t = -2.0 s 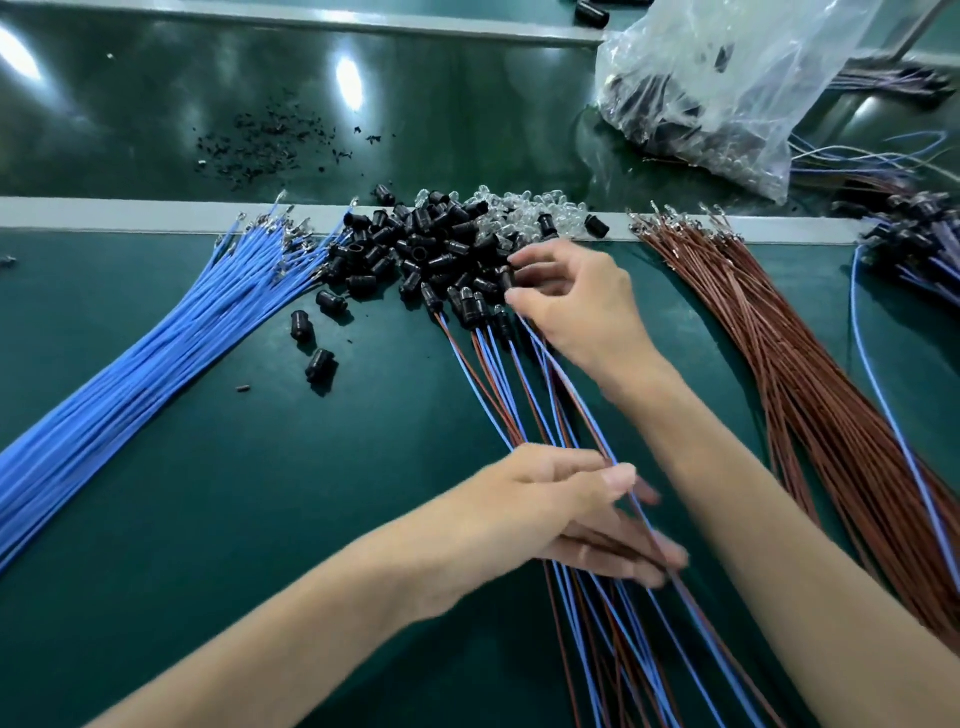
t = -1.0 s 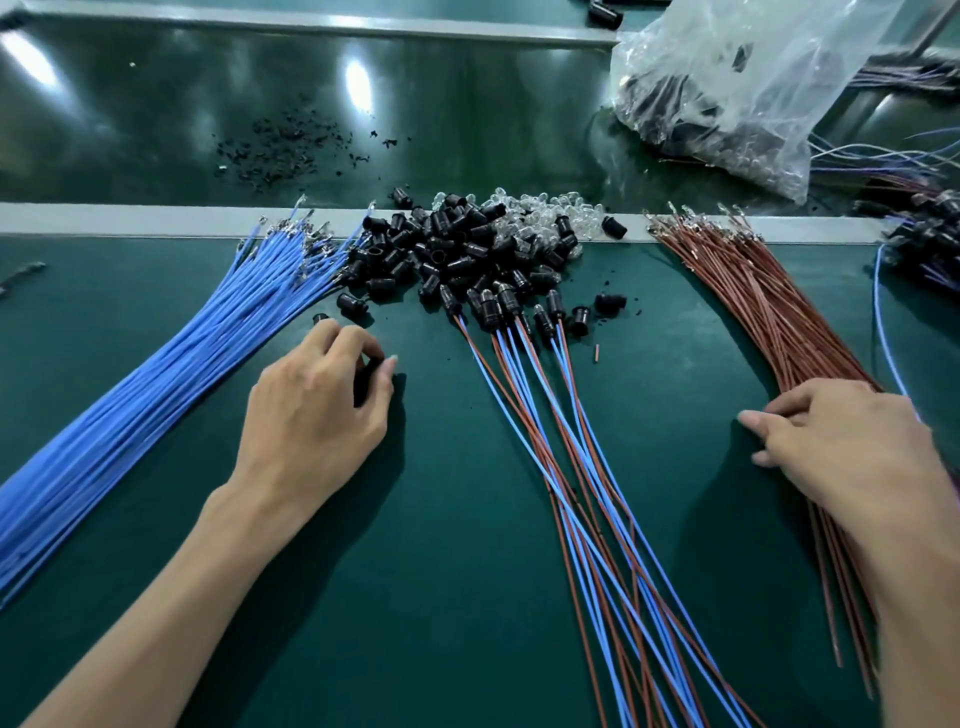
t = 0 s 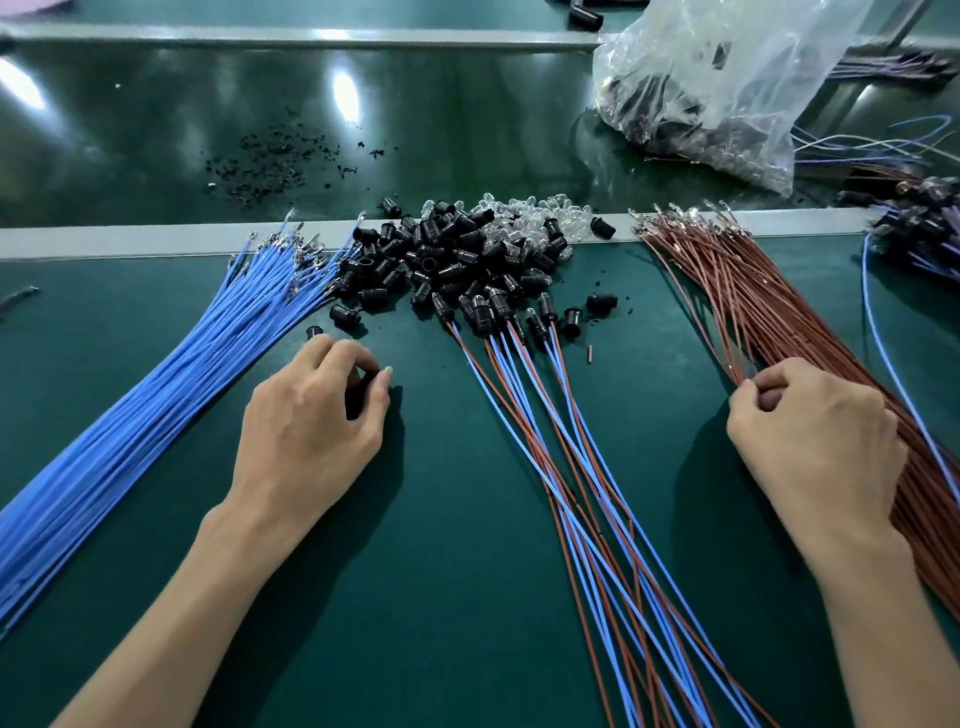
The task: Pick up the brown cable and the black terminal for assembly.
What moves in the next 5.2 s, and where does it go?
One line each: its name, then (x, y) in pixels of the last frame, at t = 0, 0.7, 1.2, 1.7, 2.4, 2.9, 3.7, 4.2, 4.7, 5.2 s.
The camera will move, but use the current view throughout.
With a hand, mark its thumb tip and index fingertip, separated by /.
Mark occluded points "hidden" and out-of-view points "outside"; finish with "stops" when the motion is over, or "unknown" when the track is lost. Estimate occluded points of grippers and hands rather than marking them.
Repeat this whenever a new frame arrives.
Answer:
black socket terminal: (357, 390) (388, 365) (468, 449) (460, 411) (470, 412) (475, 420) (483, 432) (477, 423) hidden hidden
brown cable with metal tip: (744, 383) (586, 347) (523, 296) (600, 286) (592, 312) (526, 333) (474, 444) (448, 495) (349, 518) (331, 516)
left hand: (385, 370)/(371, 372) (394, 372)/(417, 369) (479, 443)/(503, 449) (472, 434)/(469, 416) (476, 430)/(485, 412) (495, 439)/(504, 437) (493, 440)/(498, 451) (482, 431)/(497, 435) (352, 335)/(363, 350) (293, 326)/(322, 345)
right hand: (749, 388)/(754, 387) (651, 227)/(664, 221) (460, 385)/(445, 402) (525, 340)/(538, 336) (469, 389)/(475, 383) (467, 398)/(471, 410) (488, 357)/(473, 369) (491, 368)/(480, 377) (372, 343)/(344, 331) (279, 340)/(281, 348)

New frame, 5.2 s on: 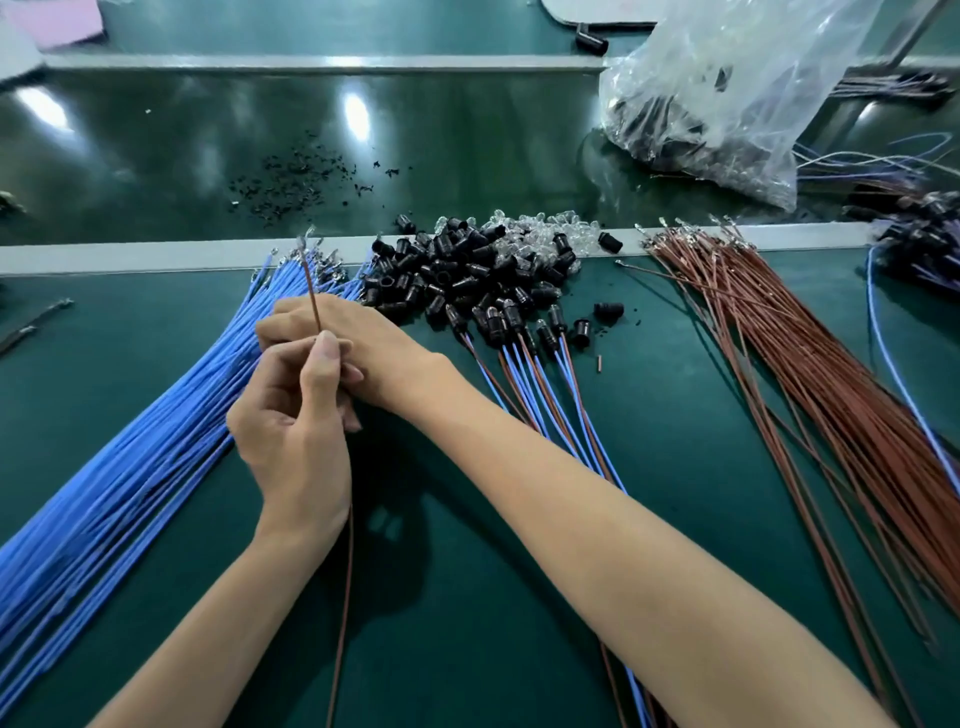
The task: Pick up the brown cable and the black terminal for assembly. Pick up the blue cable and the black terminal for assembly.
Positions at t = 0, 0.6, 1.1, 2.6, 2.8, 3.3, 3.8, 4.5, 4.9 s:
brown cable with metal tip: (351, 518) (353, 521) (405, 515) (379, 560) (377, 568) (380, 573) (388, 567) (385, 568) (429, 518)
blue cable with metal tip: hidden (296, 327) (548, 362) (642, 286) (640, 280) (654, 289) (661, 293) (655, 295) (653, 295)
left hand: (317, 335)/(344, 353) (326, 339)/(351, 351) (472, 406)/(480, 439) (487, 430)/(474, 413) (490, 431)/(480, 418) (498, 436)/(495, 427) (495, 433)/(499, 427) (485, 426)/(499, 428) (480, 408)/(510, 431)
right hand: (300, 350)/(302, 358) (309, 298)/(299, 299) (582, 315)/(580, 307) (524, 343)/(544, 321) (519, 344)/(538, 327) (507, 356)/(530, 349) (506, 356)/(526, 355) (503, 364)/(512, 362) (489, 400)/(495, 405)

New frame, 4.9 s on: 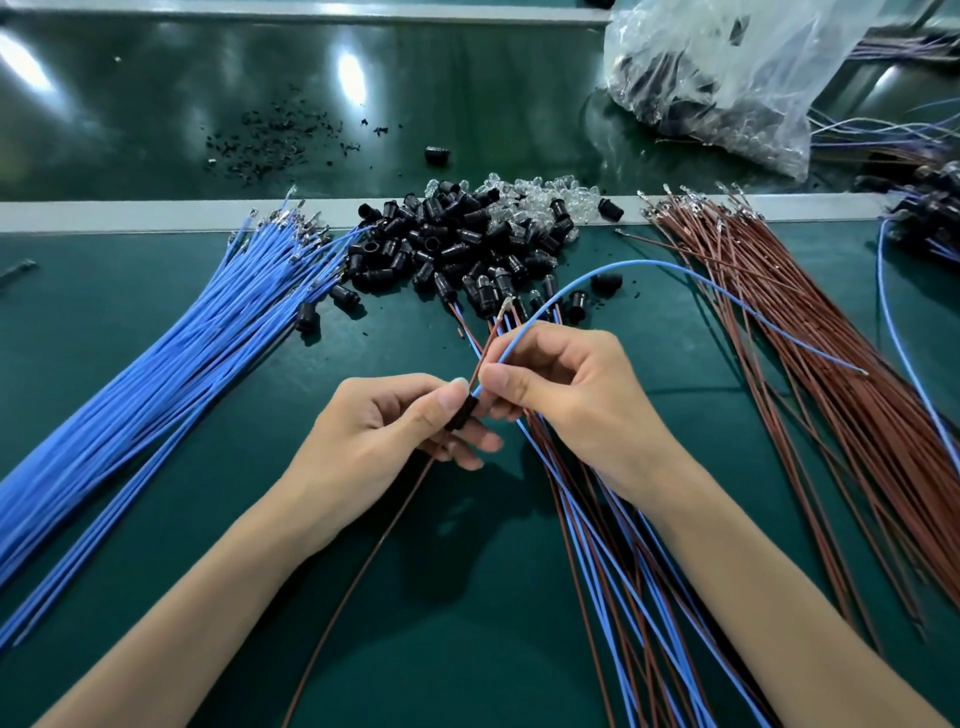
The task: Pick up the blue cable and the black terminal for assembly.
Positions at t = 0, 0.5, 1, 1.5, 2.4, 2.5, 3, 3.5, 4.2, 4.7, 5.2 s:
black socket terminal: (462, 411) (461, 426) (437, 406) (452, 371) (444, 369) (440, 368) (460, 389) (436, 398) stops
brown cable with metal tip: (410, 497) (410, 503) (343, 502) (342, 564) (348, 546) (348, 539) (342, 543) (322, 534) (268, 580) (262, 580) (247, 607)
blue cable with metal tip: (654, 263) (653, 273) (658, 306) (671, 261) (670, 342) (672, 356) (645, 345) (595, 317) (455, 383) (442, 386) (252, 439)
left hand: (465, 382)/(498, 407) (471, 394)/(494, 427) (442, 352)/(443, 395) (464, 395)/(445, 368) (454, 388)/(442, 367) (458, 384)/(443, 364) (473, 407)/(473, 386) (446, 409)/(450, 394) (441, 411)/(445, 389) stops
right hand: (477, 374)/(482, 379) (467, 384)/(478, 388) (457, 390)/(462, 382) (478, 355)/(491, 353) (458, 377)/(471, 370) (457, 376)/(467, 366) (481, 347)/(485, 348) (502, 326)/(502, 332) (491, 338)/(507, 323) (629, 248)/(637, 246) (533, 317)/(531, 321)

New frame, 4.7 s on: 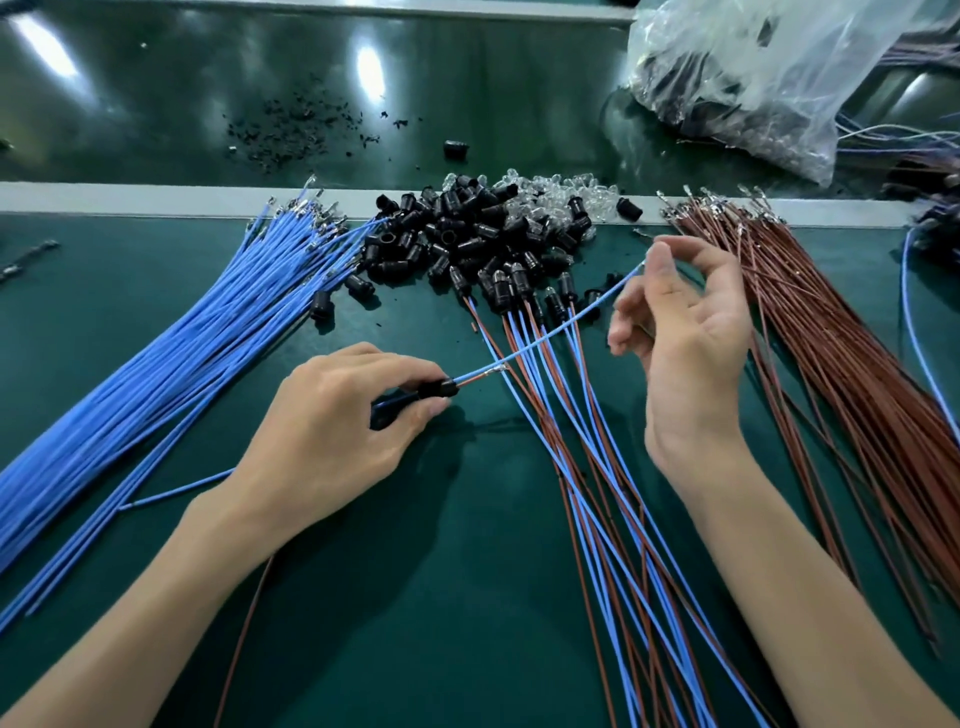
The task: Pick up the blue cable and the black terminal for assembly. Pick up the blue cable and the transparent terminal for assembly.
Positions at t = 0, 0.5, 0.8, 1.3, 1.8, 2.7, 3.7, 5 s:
black socket terminal: (437, 390) (441, 391) (450, 383) (439, 399) (433, 405) (429, 407) (421, 402) (415, 403)
brown cable with metal tip: (270, 564) (254, 590) (247, 621) (478, 386) (503, 383) (505, 381) (476, 383) (473, 382)
blue cable with metal tip: (454, 380) (265, 424) (239, 388) (227, 384) (217, 383) (224, 382) stops
small transparent terminal: hidden hidden hidden hidden hidden (558, 284) (496, 384) (497, 388)
left hand: (448, 402)/(449, 379) (449, 401)/(452, 381) (455, 396)/(460, 371) (482, 387)/(476, 388) (483, 392)/(478, 401) (484, 392)/(478, 400) (485, 397)/(479, 406) (481, 395)/(470, 414)
right hand: (650, 247)/(657, 246) (549, 314)/(547, 317) (501, 348)/(511, 349) (486, 368)/(489, 372) (564, 245)/(548, 232) (556, 269)/(552, 265) (503, 388)/(496, 374) (500, 399)/(497, 375)

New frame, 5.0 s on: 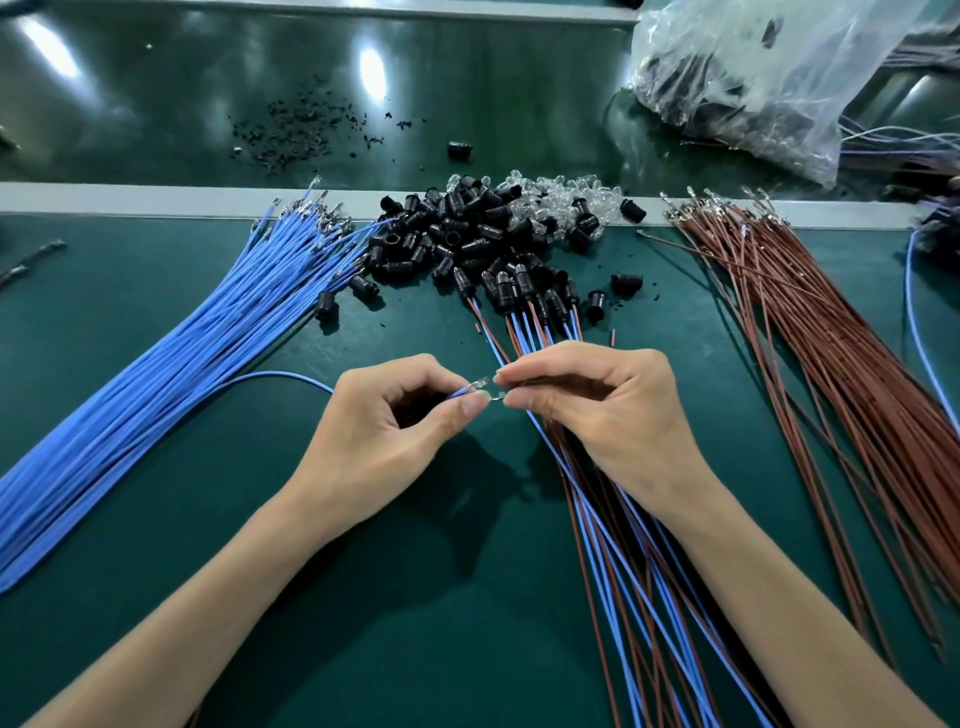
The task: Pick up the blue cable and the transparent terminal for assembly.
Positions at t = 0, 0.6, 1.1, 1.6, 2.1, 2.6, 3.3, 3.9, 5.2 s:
black socket terminal: (420, 404) (418, 402) (415, 401) (418, 405) (416, 405) (421, 411) (420, 411) (410, 407) (429, 422)
brown cable with metal tip: (478, 383) (478, 380) (475, 382) (478, 388) (476, 390) (477, 399) (475, 399) (470, 385) (486, 412)
small transparent terminal: (502, 389) (498, 390) (496, 388) (496, 393) (496, 391) (504, 379) (498, 390) (524, 367) (522, 385)
right hand: (505, 400)/(502, 376) (514, 379)/(503, 364) (506, 384)/(497, 357) (500, 398)/(492, 368) (500, 391)/(492, 372) (499, 388)/(494, 366) (505, 394)/(489, 377) (507, 385)/(505, 326) (501, 406)/(498, 377)

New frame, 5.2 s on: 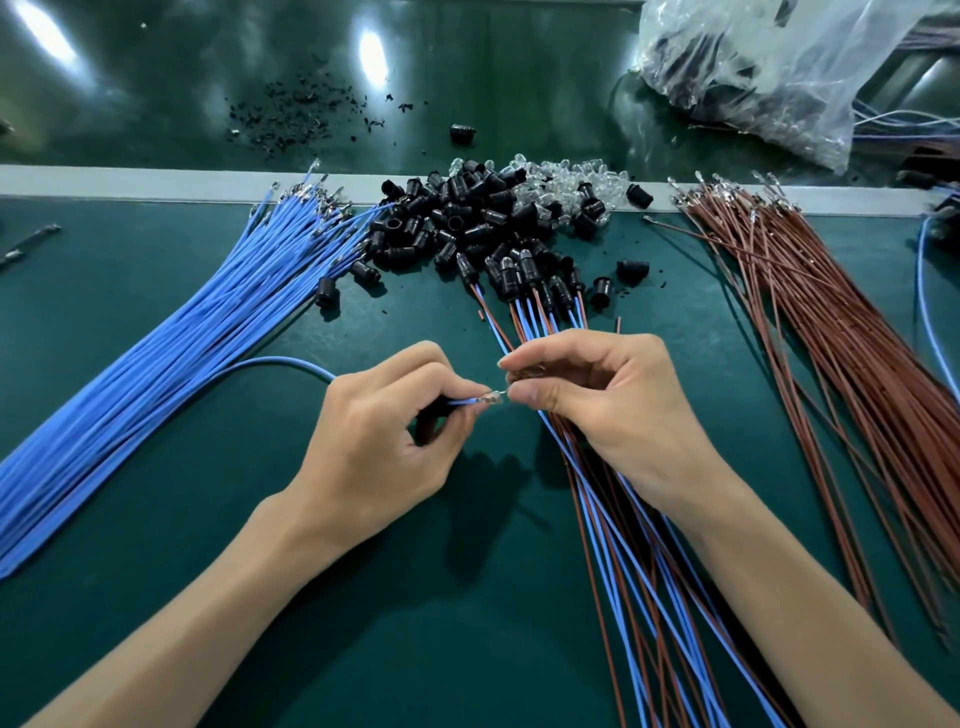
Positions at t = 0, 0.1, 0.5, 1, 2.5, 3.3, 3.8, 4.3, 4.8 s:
black socket terminal: (432, 410) (433, 410) (421, 402) (413, 397) (417, 401) (418, 398) (419, 396) (416, 399) (418, 407)
brown cable with metal tip: (489, 399) (490, 400) (480, 390) (473, 377) (480, 382) (469, 363) (477, 368) (394, 415) (478, 406)
small transparent terminal: (526, 372) (527, 373) (517, 377) (502, 386) hidden (485, 386) (495, 376) (516, 371) (498, 393)
left hand: (471, 387)/(472, 394) (474, 386)/(472, 394) (482, 388)/(475, 396) (485, 387)/(470, 407) (492, 392)/(482, 403) (477, 379)/(480, 414) (494, 386)/(482, 396) (488, 392)/(484, 392) (471, 400)/(482, 396)

